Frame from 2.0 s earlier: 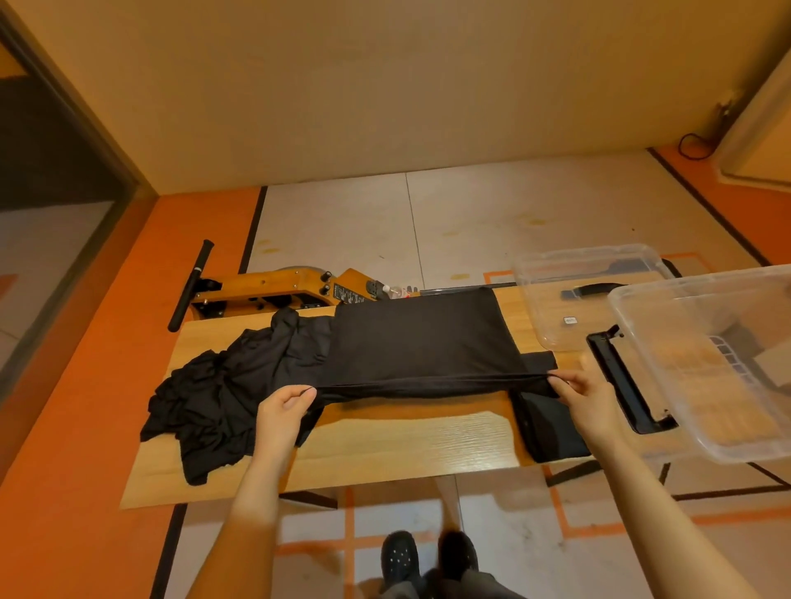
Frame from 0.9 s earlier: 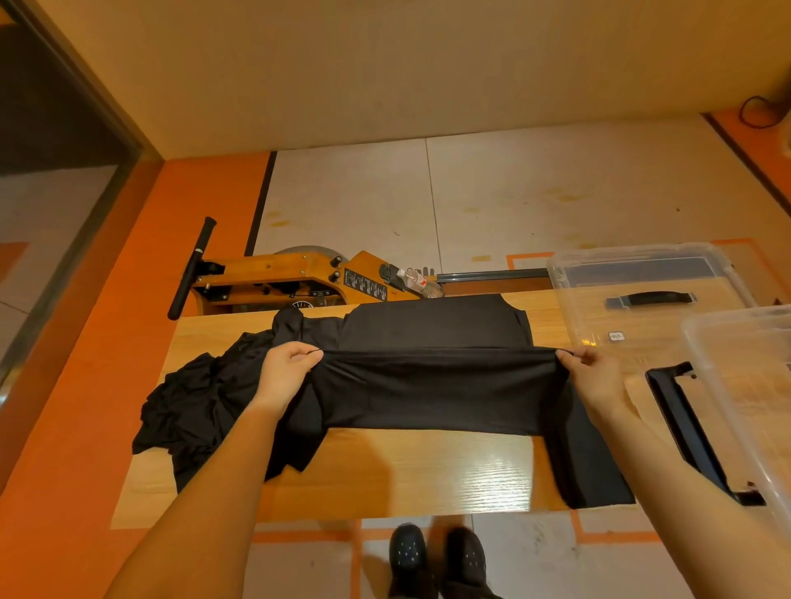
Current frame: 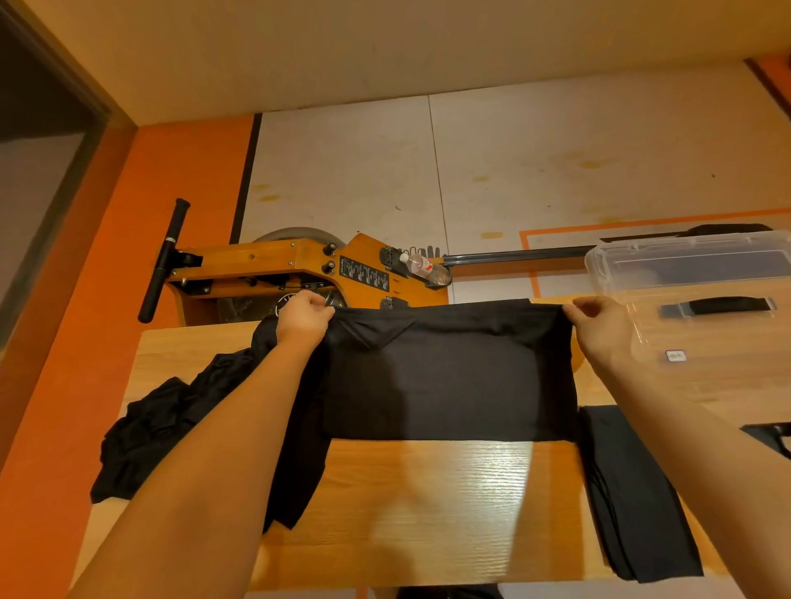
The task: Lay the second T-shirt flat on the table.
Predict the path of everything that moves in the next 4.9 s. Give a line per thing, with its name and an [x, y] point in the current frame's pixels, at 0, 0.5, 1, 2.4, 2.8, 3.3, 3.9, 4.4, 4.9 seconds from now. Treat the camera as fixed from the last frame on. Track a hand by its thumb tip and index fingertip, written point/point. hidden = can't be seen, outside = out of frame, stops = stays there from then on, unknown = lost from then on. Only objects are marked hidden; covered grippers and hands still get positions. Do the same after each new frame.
black sleeveless T-shirt: [450, 373] [447, 374] [450, 373] [446, 375] [447, 392] [447, 431] [447, 443] [444, 455] [444, 458]
left hand: [329, 307]/[323, 302] [333, 395]/[324, 378] [335, 431]/[316, 412] [322, 428]/[320, 431] [318, 456]/[315, 461] [312, 532]/[306, 544] [309, 569]/[304, 582] [304, 587]/outside [303, 524]/[297, 545]
right hand: [569, 305]/[572, 302] [565, 398]/[580, 384] [578, 430]/[594, 421] [587, 428]/[590, 425] [599, 457]/[603, 449] [613, 528]/[615, 521] [614, 563]/[619, 554] [609, 575]/[616, 574] [604, 527]/[604, 521]

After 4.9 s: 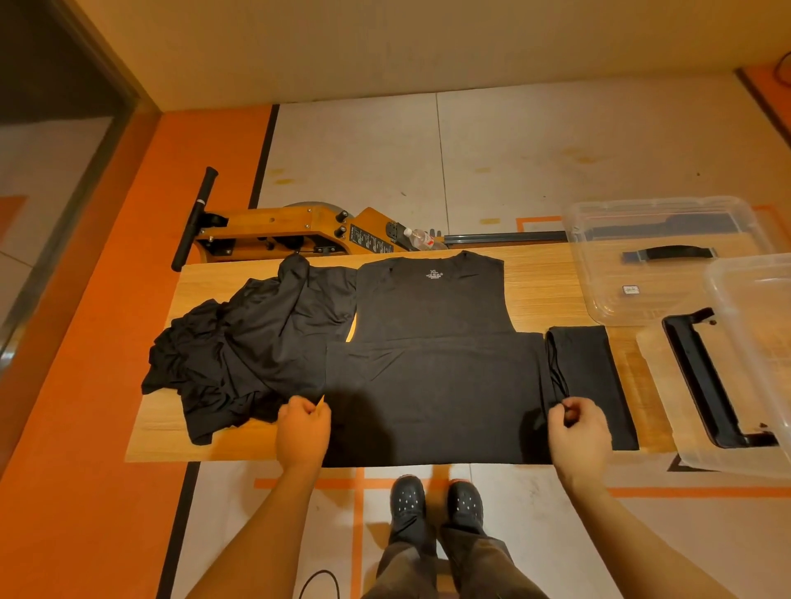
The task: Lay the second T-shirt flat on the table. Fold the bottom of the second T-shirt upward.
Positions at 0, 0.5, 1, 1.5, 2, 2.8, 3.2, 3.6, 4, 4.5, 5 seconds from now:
black sleeveless T-shirt: [435, 362] [431, 363] [432, 362] [433, 362] [419, 366] [428, 360] [433, 358] stops
left hand: [319, 404]/[315, 417] [376, 300]/[367, 277] [399, 288]/[385, 266] [398, 278]/[383, 256] [377, 265]/[376, 258] [391, 279]/[391, 267] [407, 283]/[395, 252] [410, 285]/[398, 254] [410, 281]/[398, 252] [374, 320]/[366, 301] [345, 348]/[340, 331]
right hand: [560, 406]/[561, 404] [478, 305]/[488, 287] [453, 303]/[473, 279] [464, 301]/[484, 282] [411, 285]/[420, 269] [465, 299]/[480, 282] [469, 299]/[487, 280] [461, 282]/[480, 261] [457, 281]/[476, 259] [490, 318]/[502, 306] [525, 341]/[526, 330]

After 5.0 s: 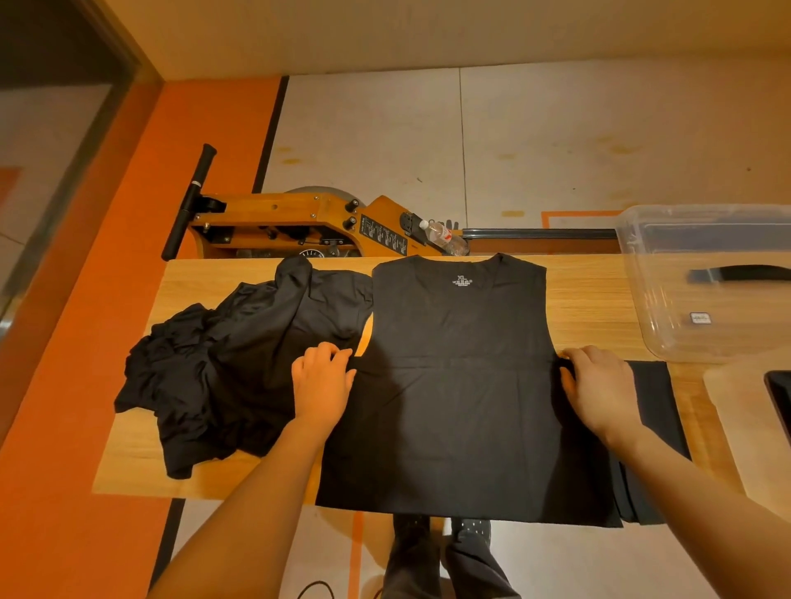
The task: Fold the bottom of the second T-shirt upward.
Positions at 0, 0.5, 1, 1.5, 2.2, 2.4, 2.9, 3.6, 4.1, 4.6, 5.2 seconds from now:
black sleeveless T-shirt: [460, 383] [459, 383] [456, 376] [457, 358] [458, 355] [458, 356] [458, 351] stops
left hand: [351, 369]/[345, 348] [346, 356]/[343, 355] [338, 305]/[336, 299] [344, 266]/[340, 259] [347, 256]/[342, 249] [352, 258]/[343, 250] [351, 258]/[339, 244] [355, 404]/[347, 391] [343, 434]/[326, 413] [334, 423]/[329, 421] [334, 424]/[332, 428]
right hand: [566, 373]/[568, 360] [569, 363]/[569, 365] [577, 316]/[585, 305] [575, 269]/[588, 266] [568, 256]/[579, 256] [567, 256]/[578, 256] [567, 248]/[594, 242] [580, 416]/[594, 397] [594, 445]/[609, 434] [598, 446]/[612, 438] [605, 441]/[615, 443]

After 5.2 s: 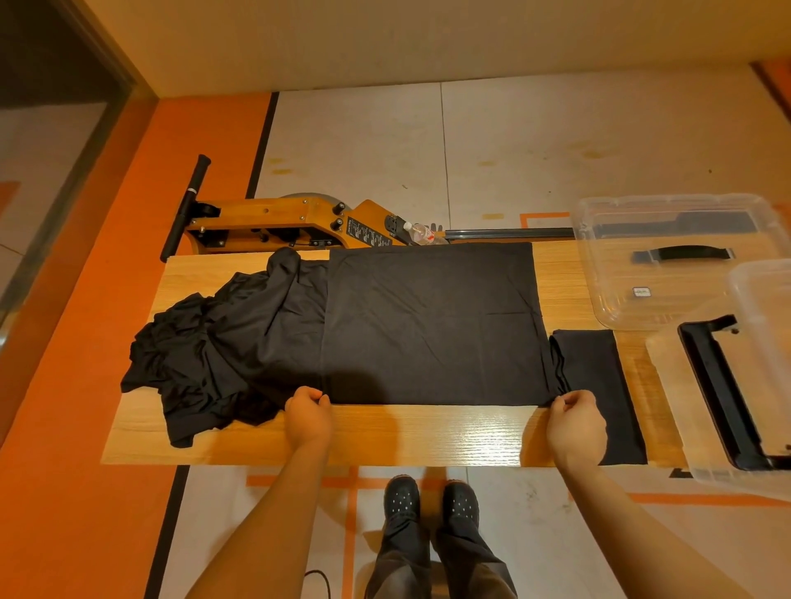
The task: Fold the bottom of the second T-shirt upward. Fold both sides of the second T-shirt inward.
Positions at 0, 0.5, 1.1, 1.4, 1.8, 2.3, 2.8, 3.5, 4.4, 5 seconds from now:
black sleeveless T-shirt: [435, 325] [435, 324] [435, 324] [434, 325] [433, 350] [436, 372] [434, 351] [429, 326] [430, 314] [435, 305]
left hand: [321, 395]/[320, 399] [322, 390]/[322, 394] [311, 393]/[314, 394] [309, 394]/[316, 388] [301, 425]/[311, 416] [302, 451]/[314, 438] [306, 400]/[308, 387] [306, 298]/[307, 295] [361, 283]/[362, 286] [433, 308]/[428, 306]
right hand: [559, 399]/[569, 401] [553, 392]/[562, 396] [565, 390]/[566, 389] [571, 395]/[562, 387] [577, 428]/[570, 420] [582, 445]/[573, 436] [568, 399]/[567, 386] [545, 288]/[542, 291] [496, 281]/[500, 293] [456, 309]/[453, 313]

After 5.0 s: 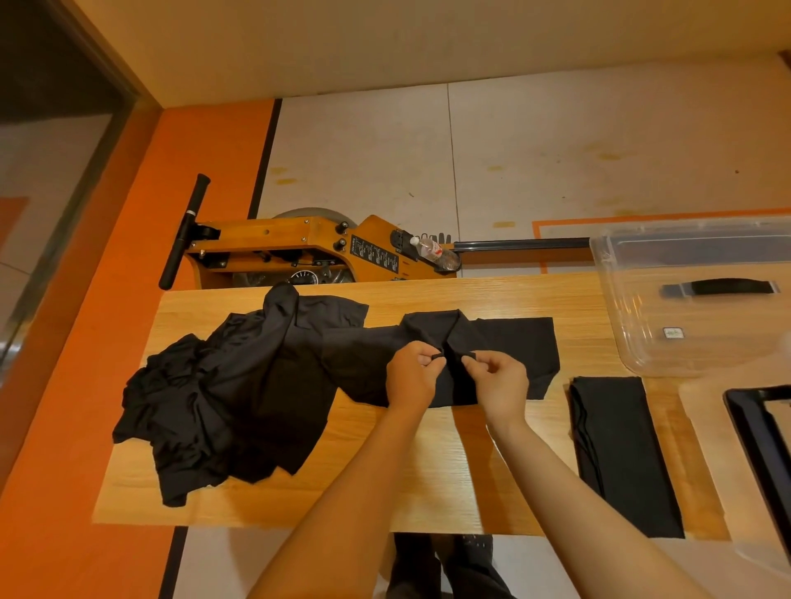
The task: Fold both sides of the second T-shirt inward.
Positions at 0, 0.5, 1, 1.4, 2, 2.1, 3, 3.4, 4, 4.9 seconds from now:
black sleeveless T-shirt: [442, 350] [448, 350] [450, 350] [448, 351] [446, 354] [447, 352] [456, 355] stops
left hand: [441, 355]/[435, 352] [448, 363]/[447, 358] [444, 365]/[449, 361] [434, 368]/[449, 367] [416, 337]/[423, 342] [412, 323]/[415, 332] [431, 316]/[424, 319] [429, 319]/[426, 322] [418, 310]/[420, 311] [396, 323]/[416, 318]
right hand: [465, 357]/[463, 363] [461, 361]/[462, 358] [464, 366]/[451, 363] [452, 363]/[458, 359] [469, 367]/[461, 365] [468, 366]/[460, 365] [474, 368]/[470, 366] [478, 372]/[475, 369] [511, 371]/[508, 366] [540, 357]/[537, 348]

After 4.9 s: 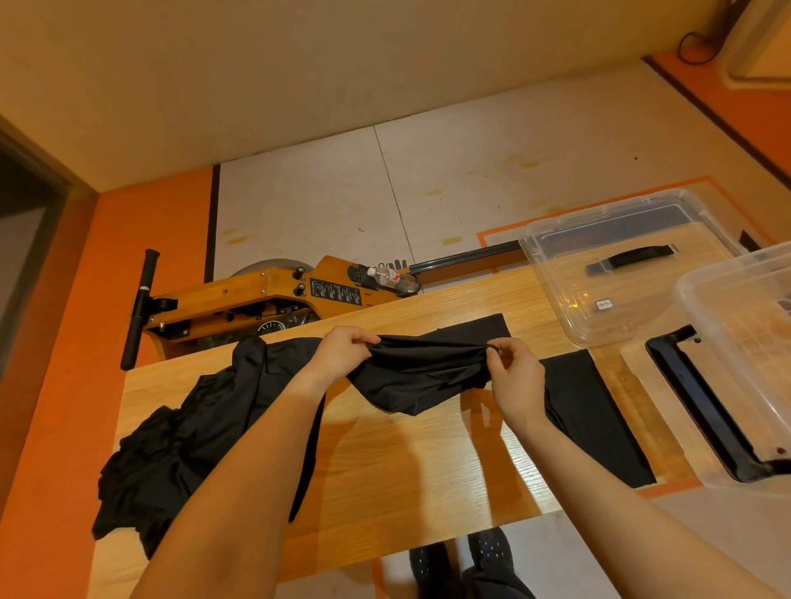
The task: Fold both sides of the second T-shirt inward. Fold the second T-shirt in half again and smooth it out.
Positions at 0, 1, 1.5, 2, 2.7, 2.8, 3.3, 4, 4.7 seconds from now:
black sleeveless T-shirt: [425, 366] [421, 309] [415, 304] [393, 221] [415, 341] [418, 350] [434, 394] [435, 394] [432, 383]
left hand: [362, 349]/[379, 340] [342, 270]/[339, 260] [328, 254]/[328, 248] [300, 183]/[302, 172] [367, 379]/[370, 376] [374, 400]/[378, 396] [391, 460]/[394, 455] [378, 424]/[381, 420] [377, 387]/[371, 382]
right hand: [493, 349]/[490, 342] [503, 253]/[497, 247] [491, 230]/[486, 227] [470, 142]/[464, 136] [498, 346]/[490, 343] [504, 363]/[495, 364] [518, 426]/[515, 435] [498, 390]/[492, 390] [483, 361]/[481, 362]

